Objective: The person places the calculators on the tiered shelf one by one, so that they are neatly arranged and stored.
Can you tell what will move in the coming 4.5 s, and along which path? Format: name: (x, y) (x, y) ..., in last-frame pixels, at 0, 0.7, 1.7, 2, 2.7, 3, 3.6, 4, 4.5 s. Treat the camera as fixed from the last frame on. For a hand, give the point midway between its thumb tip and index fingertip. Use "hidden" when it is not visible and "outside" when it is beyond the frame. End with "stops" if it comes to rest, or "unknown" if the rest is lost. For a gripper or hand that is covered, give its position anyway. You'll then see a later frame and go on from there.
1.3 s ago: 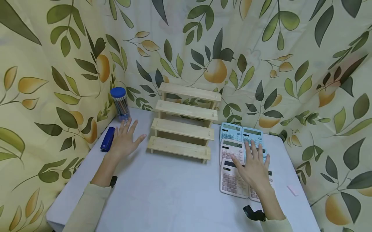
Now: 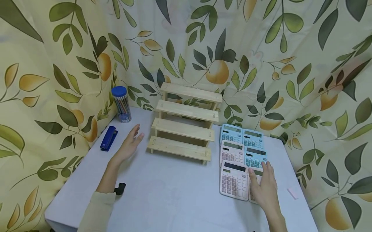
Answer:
pink calculator: (259, 187) (259, 187) (259, 187) (261, 187) (261, 186) (260, 186) (261, 185) (263, 185) (267, 179)
left hand: (148, 128) (153, 133) (156, 138) stops
right hand: (265, 165) (284, 183) (285, 197) (273, 197) (268, 196) (268, 193) (269, 193) (272, 193) (275, 185)

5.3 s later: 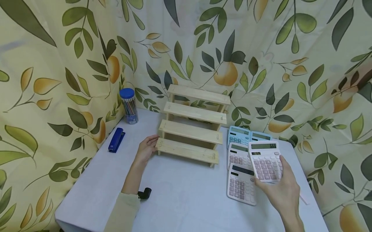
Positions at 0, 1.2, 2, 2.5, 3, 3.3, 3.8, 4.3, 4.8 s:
pink calculator: (266, 161) (240, 128) (222, 113) (215, 104) (205, 99) (197, 95) (192, 91) (191, 90) (189, 88)
right hand: (275, 167) (247, 136) (229, 120) (220, 112) (210, 106) (203, 102) (196, 97) (193, 94) (191, 93)

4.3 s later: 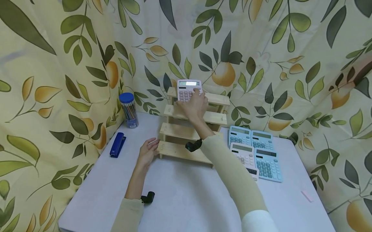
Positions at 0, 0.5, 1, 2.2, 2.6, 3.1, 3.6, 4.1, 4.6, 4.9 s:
pink calculator: (253, 174) (253, 174) (253, 174) (253, 174) (253, 174) (253, 174) (253, 174) (254, 184) stops
right hand: (192, 95) (190, 95) (190, 95) (216, 125) (228, 140) (239, 161) (246, 179) (245, 185) (247, 184) (248, 184)

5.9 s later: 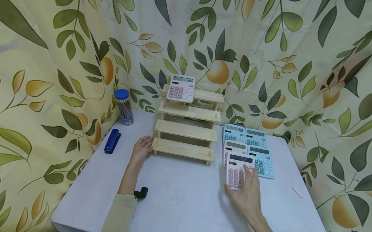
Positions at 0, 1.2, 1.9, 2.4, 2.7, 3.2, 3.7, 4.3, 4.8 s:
pink calculator: (240, 172) (237, 154) (234, 144) (236, 133) (235, 130) (231, 115) (225, 103) (216, 96) (215, 92)
right hand: (242, 175) (238, 158) (235, 148) (237, 138) (236, 133) (234, 119) (227, 108) (219, 100) (217, 96)

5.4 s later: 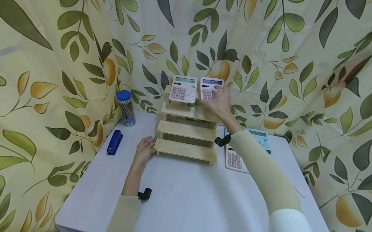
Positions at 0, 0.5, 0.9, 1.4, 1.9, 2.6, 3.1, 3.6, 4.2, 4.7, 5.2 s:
light blue calculator: (269, 153) (269, 153) (269, 153) (269, 153) (269, 153) (269, 153) (269, 153) (269, 153) (269, 153) (269, 161) (267, 161)
right hand: (215, 93) (212, 93) (211, 93) (212, 96) (218, 100) (236, 118) (247, 136) (257, 149) (264, 161) (267, 167) (267, 166)

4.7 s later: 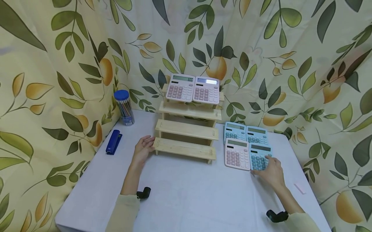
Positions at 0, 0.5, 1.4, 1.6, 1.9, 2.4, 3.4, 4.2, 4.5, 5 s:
light blue calculator: (262, 159) (260, 158) (259, 157) (259, 158) (259, 154) (250, 145) (226, 136) (211, 129) (208, 126) (200, 122)
right hand: (266, 164) (266, 164) (267, 160) (267, 160) (267, 158) (261, 150) (245, 141) (231, 133) (225, 132) (216, 129)

